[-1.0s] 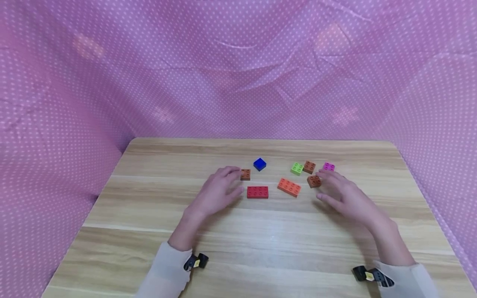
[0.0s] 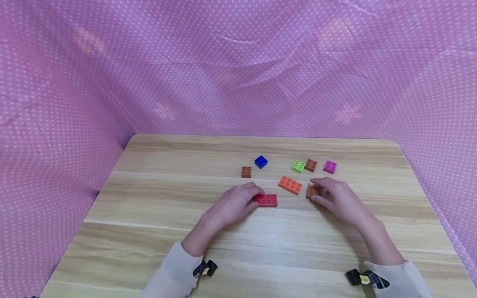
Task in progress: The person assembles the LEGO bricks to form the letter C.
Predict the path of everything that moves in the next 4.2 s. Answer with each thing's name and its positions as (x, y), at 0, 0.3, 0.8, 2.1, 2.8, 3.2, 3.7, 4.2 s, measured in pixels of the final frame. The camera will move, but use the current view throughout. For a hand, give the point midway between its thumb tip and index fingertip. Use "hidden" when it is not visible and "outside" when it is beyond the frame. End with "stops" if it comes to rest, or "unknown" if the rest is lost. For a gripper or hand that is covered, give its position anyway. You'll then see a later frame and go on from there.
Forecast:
red 2x4 brick: (267, 200) (271, 205) (272, 209) stops
brown 2x2 brick: (312, 192) (301, 200) (288, 208) stops
brown 2x2 brick: (246, 172) (246, 172) (246, 172) (246, 172) (247, 174) (254, 182) (264, 201) (263, 206)
left hand: (258, 199) (263, 203) (267, 207) (262, 196) (245, 173) (253, 181) (264, 201) (263, 206)
right hand: (307, 191) (297, 199) (282, 208) stops

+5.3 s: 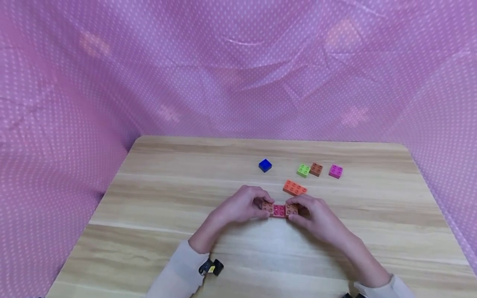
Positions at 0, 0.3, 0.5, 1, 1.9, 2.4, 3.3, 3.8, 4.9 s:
red 2x4 brick: (279, 211) (282, 205) (284, 202) (284, 204) (285, 206) (283, 204) (283, 203) (287, 205) (288, 208)
brown 2x2 brick: (291, 210) (294, 203) (296, 201) (296, 203) (297, 205) (296, 202) (294, 201) (299, 203) (300, 207)
brown 2x2 brick: (268, 209) (270, 201) (272, 199) (272, 202) (273, 204) (272, 206) hidden hidden (276, 212)
blue 2x2 brick: (265, 166) (265, 166) (265, 166) (266, 167) (269, 189) (271, 197) (272, 197) (276, 200) (277, 204)
left hand: (268, 209) (271, 203) (272, 201) (259, 162) (267, 187) (270, 197) (272, 197) (276, 200) (297, 166)
right hand: (284, 209) (287, 203) (287, 201) (288, 202) (290, 205) (288, 202) (288, 201) (291, 203) (292, 208)

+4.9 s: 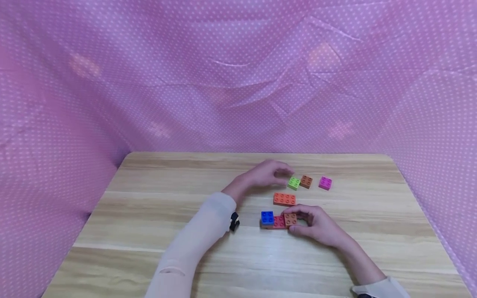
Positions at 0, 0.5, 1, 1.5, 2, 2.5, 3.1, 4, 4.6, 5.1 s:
lime green 2x2 brick: (294, 182) (289, 180) (265, 198) (266, 215) (268, 215) (271, 219) (272, 218) (272, 220) stops
left hand: (287, 179) (285, 180) (264, 198) (264, 216) (268, 216) (271, 217) (272, 218) (269, 214) (289, 173) (306, 181)
right hand: (283, 221) (283, 222) (283, 222) (283, 221) (284, 221) (286, 223) (286, 224) (287, 226) stops

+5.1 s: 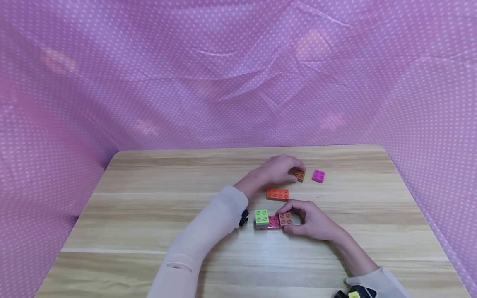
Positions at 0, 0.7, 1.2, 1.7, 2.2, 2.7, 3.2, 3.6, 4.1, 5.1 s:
brown 2x2 brick: (299, 175) (266, 185) (256, 208) (261, 214) (261, 214) (260, 212) (259, 209) (260, 214) (257, 210) (254, 206)
left hand: (297, 174) (267, 186) (256, 209) (261, 214) (262, 215) (263, 214) (263, 211) (263, 216) (259, 213) (256, 208)
right hand: (278, 223) (276, 220) (276, 221) (278, 222) (277, 222) (277, 221) (276, 221) (276, 222) (282, 194) (265, 195)

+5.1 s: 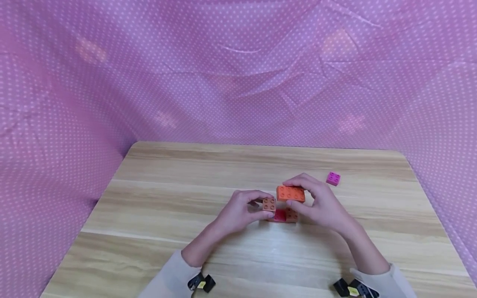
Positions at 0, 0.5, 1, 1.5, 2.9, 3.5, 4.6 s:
orange 2x4 brick: (291, 194) (285, 203) stops
magenta 2x2 brick: (333, 179) (333, 179) (333, 179) (333, 179) (333, 179) (330, 180) (301, 207)
right hand: (280, 194) (273, 203) (272, 203) (271, 203) (332, 172) (324, 179) (289, 211)

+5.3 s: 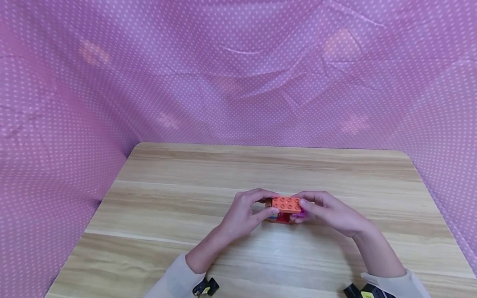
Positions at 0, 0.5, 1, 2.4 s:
orange 2x4 brick: (286, 204) (286, 203) (286, 202) (279, 188)
magenta 2x2 brick: (300, 214) (299, 212) (298, 213) (291, 196)
left hand: (277, 204) (276, 202) (275, 202) (264, 194)

